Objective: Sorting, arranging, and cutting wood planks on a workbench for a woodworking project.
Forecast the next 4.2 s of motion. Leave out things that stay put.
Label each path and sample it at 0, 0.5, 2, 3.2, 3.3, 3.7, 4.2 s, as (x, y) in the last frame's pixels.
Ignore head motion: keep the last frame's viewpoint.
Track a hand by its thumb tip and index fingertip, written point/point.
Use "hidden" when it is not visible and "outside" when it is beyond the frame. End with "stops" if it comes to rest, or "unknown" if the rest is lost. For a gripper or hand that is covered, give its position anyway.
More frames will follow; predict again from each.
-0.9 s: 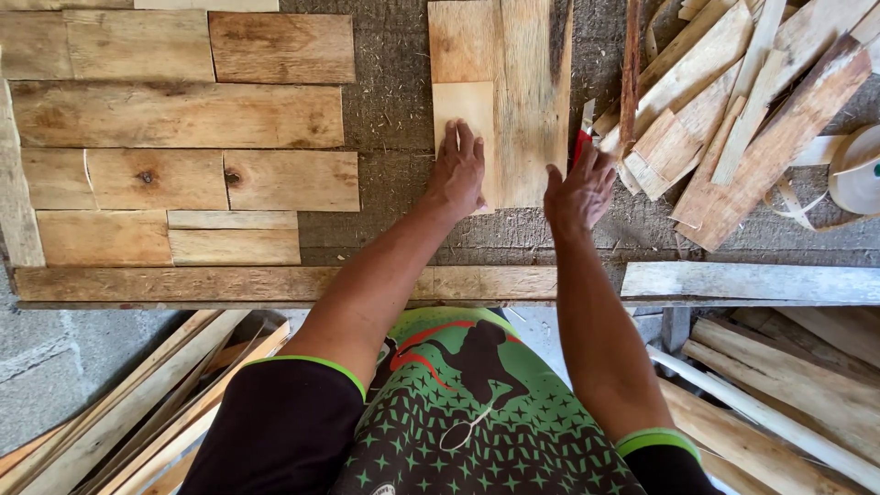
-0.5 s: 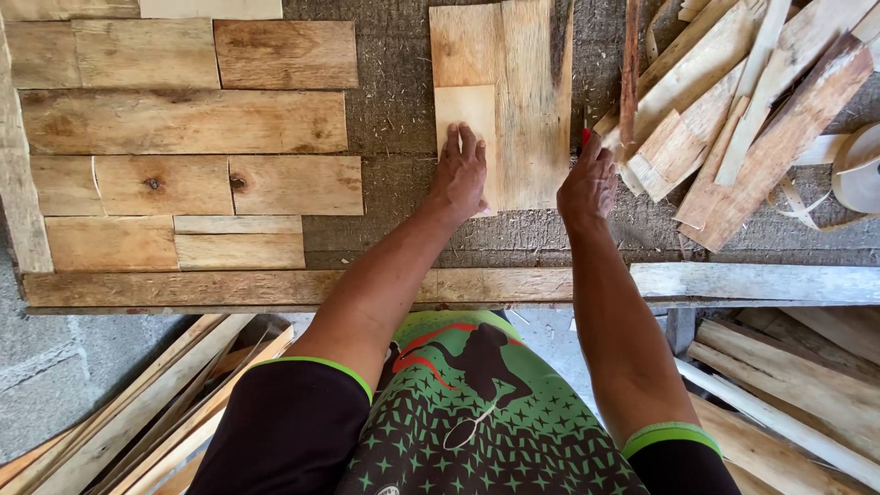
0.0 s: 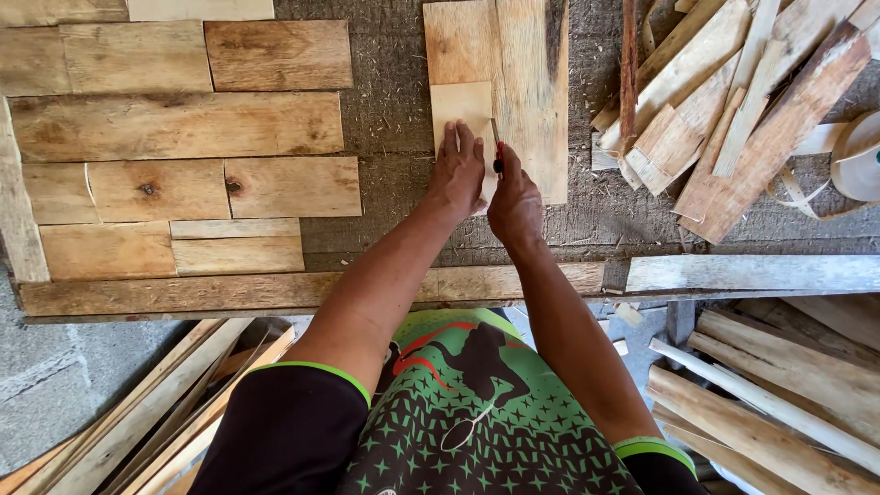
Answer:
red utility knife: (498, 148) (495, 151) (501, 201) (500, 226) (500, 230) (508, 241) (499, 142)
right hand: (505, 180)/(506, 144) (501, 188)/(505, 148) (509, 225)/(505, 199) (512, 253)/(507, 228) (511, 255)/(507, 230) (518, 264)/(513, 231) (511, 168)/(508, 140)

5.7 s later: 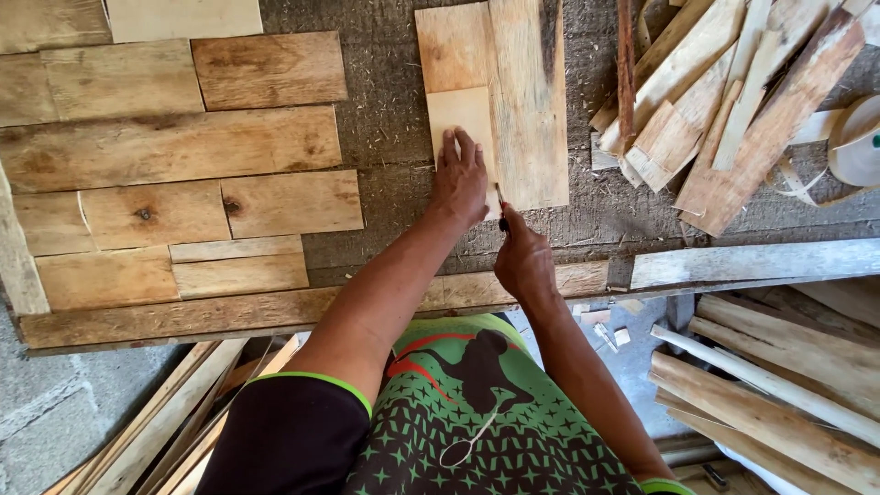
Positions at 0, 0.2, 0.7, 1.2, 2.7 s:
red utility knife: (502, 210) (505, 227) (547, 242) (574, 179) (512, 107)
small pale rectangular wood piece: (462, 151) (462, 151) (462, 151) (465, 155) (443, 160)
left hand: (472, 203)/(474, 138) (482, 208)/(475, 138) (484, 213)/(476, 139) (483, 231)/(486, 141) (472, 229)/(473, 141)
right hand: (517, 234)/(509, 207) (514, 255)/(508, 225) (553, 267)/(545, 236) (573, 200)/(575, 188) (521, 134)/(519, 100)

